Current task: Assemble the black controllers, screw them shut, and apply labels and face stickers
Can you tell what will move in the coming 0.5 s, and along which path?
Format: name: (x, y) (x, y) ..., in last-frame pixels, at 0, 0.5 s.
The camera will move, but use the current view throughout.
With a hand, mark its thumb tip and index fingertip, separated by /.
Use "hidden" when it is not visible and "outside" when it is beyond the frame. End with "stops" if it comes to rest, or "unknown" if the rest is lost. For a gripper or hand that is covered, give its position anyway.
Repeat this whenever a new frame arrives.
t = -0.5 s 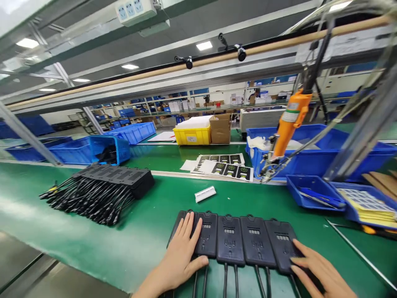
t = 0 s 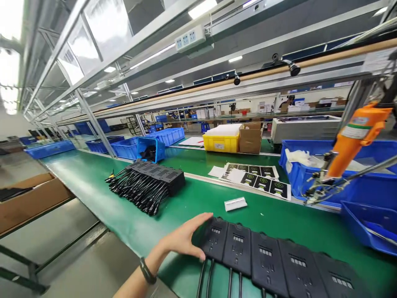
left hand: (210, 268)/(216, 218) (202, 259)/(220, 214)

